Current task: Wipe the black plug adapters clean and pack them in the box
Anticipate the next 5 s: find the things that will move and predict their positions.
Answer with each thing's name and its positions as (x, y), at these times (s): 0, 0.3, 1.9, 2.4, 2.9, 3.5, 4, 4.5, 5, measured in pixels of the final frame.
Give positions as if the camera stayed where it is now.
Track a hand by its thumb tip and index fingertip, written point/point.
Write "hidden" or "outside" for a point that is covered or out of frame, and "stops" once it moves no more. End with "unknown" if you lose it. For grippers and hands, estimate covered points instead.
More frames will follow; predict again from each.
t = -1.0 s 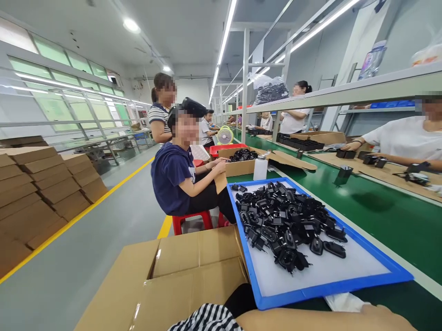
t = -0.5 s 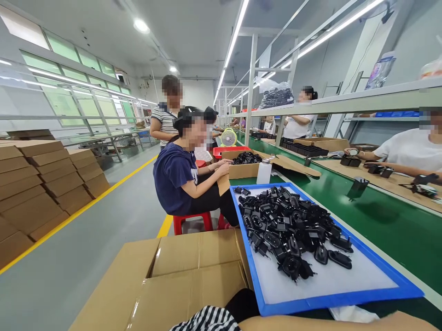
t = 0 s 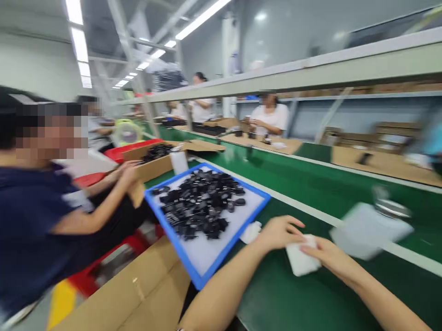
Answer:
folded white wiping cloth: (303, 256) (441, 256) hidden hidden (419, 205) (415, 206) (408, 204) (409, 206) (429, 213)
left hand: (308, 241)/(306, 228) (303, 227)/(301, 226) (304, 257)/(301, 254) (304, 258)/(301, 254) (308, 250)/(306, 249) stops
right hand: (298, 247)/(298, 248) (421, 239)/(411, 242) unknown

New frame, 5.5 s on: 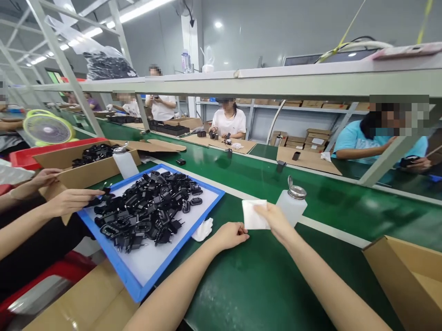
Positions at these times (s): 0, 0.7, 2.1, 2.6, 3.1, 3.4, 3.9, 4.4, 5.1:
folded white wiping cloth: (255, 214) (251, 224) (248, 228) (250, 207) (246, 200) (235, 212) (251, 202) (238, 214) (207, 252)
black adapter housing: (181, 162) (181, 162) hidden (232, 212) (229, 208) (212, 205) (222, 210) (212, 216) (137, 257)
left hand: (246, 237)/(246, 237) (240, 207)/(238, 211) unknown
right hand: (254, 206)/(253, 207) (246, 218)/(245, 218) (244, 217)/(243, 225) (249, 201)/(246, 200) (245, 202)/(241, 195) (237, 213)/(231, 206) (250, 199)/(247, 195) (236, 216)/(229, 215) (205, 254)/(195, 247)

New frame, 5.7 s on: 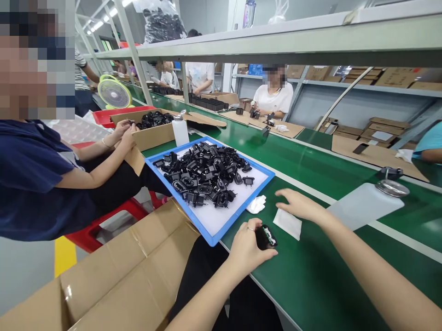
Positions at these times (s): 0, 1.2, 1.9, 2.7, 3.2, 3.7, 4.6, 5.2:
black adapter housing: (264, 237) (255, 236) (251, 238) (256, 241) (254, 240) (255, 241) (258, 236) (260, 236)
black adapter plug cap: hidden (271, 223) (258, 235) (259, 237) (258, 237) (258, 235) (262, 233) (263, 234)
left hand: (277, 253)/(263, 226) (258, 244)/(251, 225) (258, 244)/(251, 226) (258, 242)/(254, 227) (257, 241)/(254, 227) (258, 241)/(254, 228) (262, 241)/(258, 228) (263, 245)/(261, 232)
right hand: (275, 204)/(270, 201) (274, 225)/(265, 219) (264, 235)/(256, 236) (267, 233)/(258, 237) (266, 237)/(262, 239) (265, 238)/(263, 239) (267, 246)/(262, 232) (270, 252)/(262, 231)

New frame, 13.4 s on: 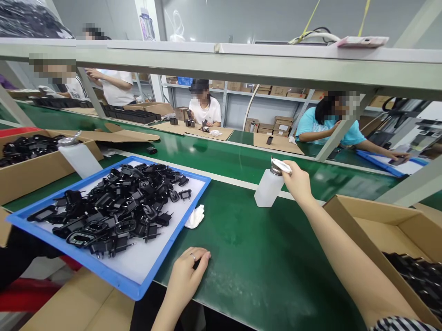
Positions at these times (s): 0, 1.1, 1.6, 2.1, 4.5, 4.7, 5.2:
folded white wiping cloth: (281, 165) (282, 167) (288, 168) (245, 204) (241, 222) (233, 226) (227, 235)
black adapter housing: (152, 150) (152, 150) (152, 150) (152, 150) hidden (228, 277) (216, 267)
right hand: (283, 171)/(278, 163) (285, 169)/(277, 164) (286, 164)/(282, 161) (242, 193)/(240, 191) (244, 216)/(240, 215) (236, 219)/(229, 218) (229, 236)/(223, 230)

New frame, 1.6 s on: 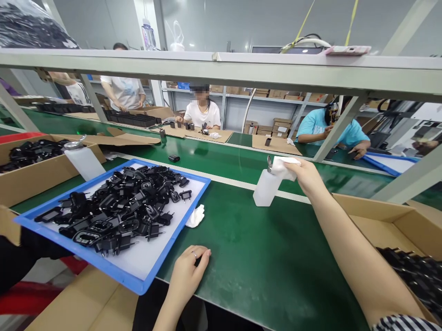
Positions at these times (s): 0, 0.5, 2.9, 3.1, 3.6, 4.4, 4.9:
folded white wiping cloth: (284, 167) (244, 203) (240, 220) (232, 224) (227, 232) (222, 242) (233, 230)
black adapter housing: (174, 158) (174, 158) hidden (239, 298) (218, 279) (213, 258) (204, 262)
right hand: (282, 164)/(278, 162) (241, 193)/(239, 191) (243, 215)/(240, 214) (235, 218)/(229, 217) (228, 233)/(223, 228) (225, 246)/(214, 240) (232, 224)/(228, 225)

